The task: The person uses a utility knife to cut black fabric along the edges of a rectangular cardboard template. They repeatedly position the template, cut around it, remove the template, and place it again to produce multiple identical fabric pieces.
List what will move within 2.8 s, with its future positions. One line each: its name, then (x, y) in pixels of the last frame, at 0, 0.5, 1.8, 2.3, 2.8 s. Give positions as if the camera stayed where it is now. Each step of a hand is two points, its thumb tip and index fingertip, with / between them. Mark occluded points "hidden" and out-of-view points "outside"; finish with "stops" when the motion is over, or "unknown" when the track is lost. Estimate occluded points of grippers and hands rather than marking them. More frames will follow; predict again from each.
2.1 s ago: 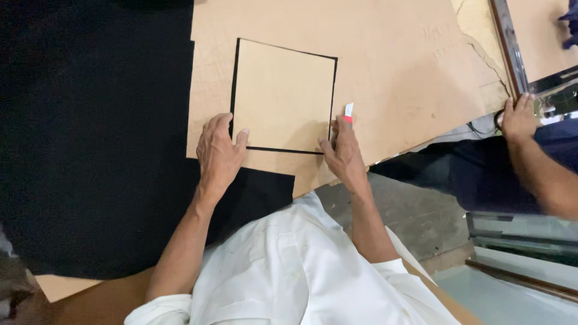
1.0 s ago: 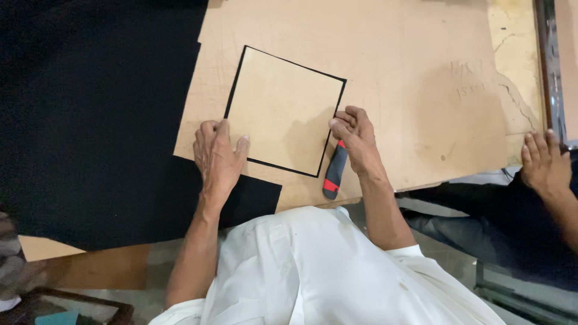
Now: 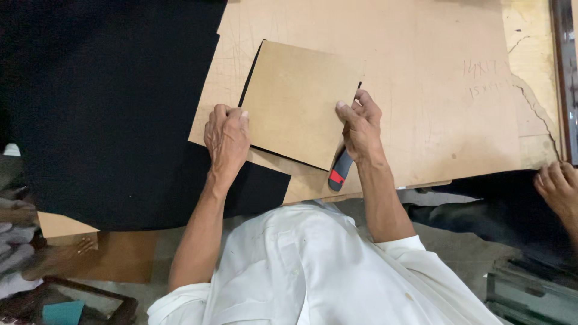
square cardboard template: (303, 103) (379, 98) (358, 113) (361, 122) (363, 109)
square black fabric piece: (247, 83) (287, 108) hidden outside outside
left hand: (249, 116)/(241, 112) (262, 120)/(242, 109) unknown
right hand: (339, 102)/(345, 89) (429, 119)/(429, 111) (403, 104)/(402, 98) (397, 115)/(402, 103) (406, 106)/(414, 95)

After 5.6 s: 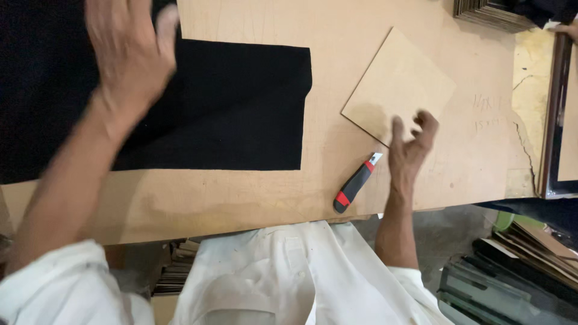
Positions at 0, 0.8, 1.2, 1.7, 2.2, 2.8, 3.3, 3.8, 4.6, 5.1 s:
square cardboard template: (400, 90) (400, 90) (400, 90) (396, 93) (408, 99) (451, 170) (342, 183) (242, 119) (239, 115) (244, 114)
large black fabric sheet: (154, 104) (139, 102) (132, 98) (150, 107) (129, 116) (98, 112) (84, 105) (67, 130) stops
left hand: (156, 13)/(148, 12) (286, 183)/(281, 177) (279, 166)/(277, 171) (341, 143)/(340, 131) (360, 98)/(360, 84) (279, 63)/(288, 57) (298, 70)/(301, 60) (236, 49)/(224, 33) (180, 135)/(185, 117) (181, 132)/(191, 114)
right hand: (396, 119)/(419, 110) (399, 132)/(429, 128) (406, 135)/(428, 132) (411, 138)/(429, 131) (436, 134)/(438, 123) (453, 228)/(475, 210) (378, 225)/(391, 207) (292, 144)/(301, 123) (291, 146)/(307, 124) (294, 143)/(308, 124)

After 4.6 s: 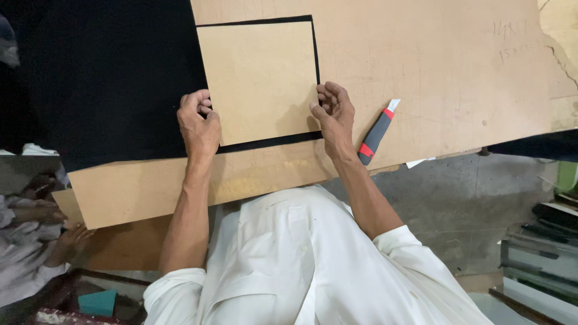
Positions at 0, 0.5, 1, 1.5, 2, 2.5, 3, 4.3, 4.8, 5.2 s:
red and grey utility knife: (378, 132) (378, 132) (383, 128) (397, 130) (363, 150) (340, 139) (227, 61) (235, 90) (248, 171) (302, 171)
large black fabric sheet: (113, 81) (113, 81) (113, 81) (116, 126) (116, 127) (116, 119) (145, 128) (145, 128) (145, 128) (135, 115)
left hand: (210, 113)/(212, 95) (210, 110)/(216, 92) (188, 113)/(185, 101) (185, 162)/(187, 155) (183, 156)/(183, 159) (188, 145)/(184, 140) (207, 104)/(201, 20) unknown
right hand: (312, 107)/(324, 84) (314, 104)/(325, 84) (370, 119)/(398, 103) (394, 127)/(400, 114) (363, 143)/(357, 136) (338, 139)/(339, 123) (227, 82)/(225, 50) (235, 114)/(235, 83) (249, 204)/(251, 172) (294, 189)/(303, 170)

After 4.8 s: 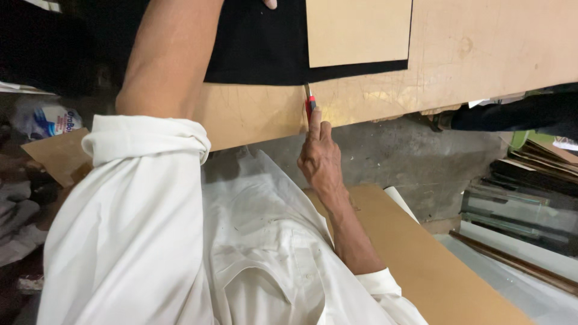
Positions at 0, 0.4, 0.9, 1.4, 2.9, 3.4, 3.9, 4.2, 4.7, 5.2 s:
red and grey utility knife: (311, 108) (396, 105) (479, 8) outside stops
large black fabric sheet: (248, 45) (222, 26) (191, 3) outside stops
right hand: (312, 144)/(322, 107) (375, 124)/(395, 101) (443, 41)/(461, 17) outside outside outside outside outside outside outside

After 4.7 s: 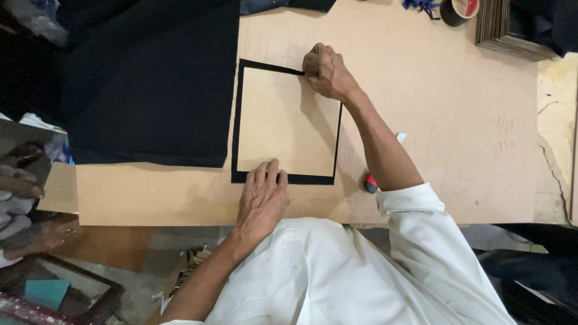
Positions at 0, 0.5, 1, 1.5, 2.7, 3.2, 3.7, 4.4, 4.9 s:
square cardboard template: (289, 123) (289, 123) (289, 122) (294, 127) (397, 184) (384, 189) (385, 190) (435, 142) (433, 147)
square black fabric piece: (298, 180) (298, 180) (298, 180) (298, 180) (443, 86) outside outside stops
left hand: (288, 199)/(281, 171) (287, 201)/(279, 174) (286, 202)/(275, 176) (222, 145)/(218, 135) (482, 46)/outside outside unknown
right hand: (313, 72)/(306, 67) (308, 86)/(301, 73) (292, 90)/(296, 69) (302, 102)/(308, 81) (433, 188)/(438, 190) (423, 192)/(428, 194) (427, 195)/(433, 195) (453, 172)/(459, 176) (350, 138)/(361, 120)

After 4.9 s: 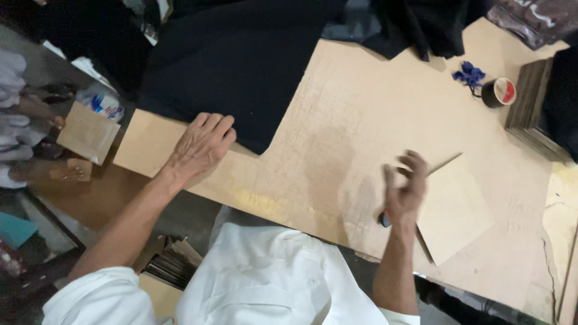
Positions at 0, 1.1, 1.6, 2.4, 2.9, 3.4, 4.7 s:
large black fabric sheet: (230, 68) outside outside (226, 82) (289, 54) (240, 64) (273, 41)
left hand: (228, 138)/(230, 130) (152, 40)/(122, 6) (67, 85)/(38, 65) (340, 109)/(340, 97) (237, 111)/(241, 106) (149, 151)/(125, 123) (124, 96)/(113, 88)
right hand: (389, 171)/(405, 158) outside outside (331, 150)/(343, 134) (417, 178)/(419, 171) (376, 153)/(382, 144) (417, 121)/(417, 114)

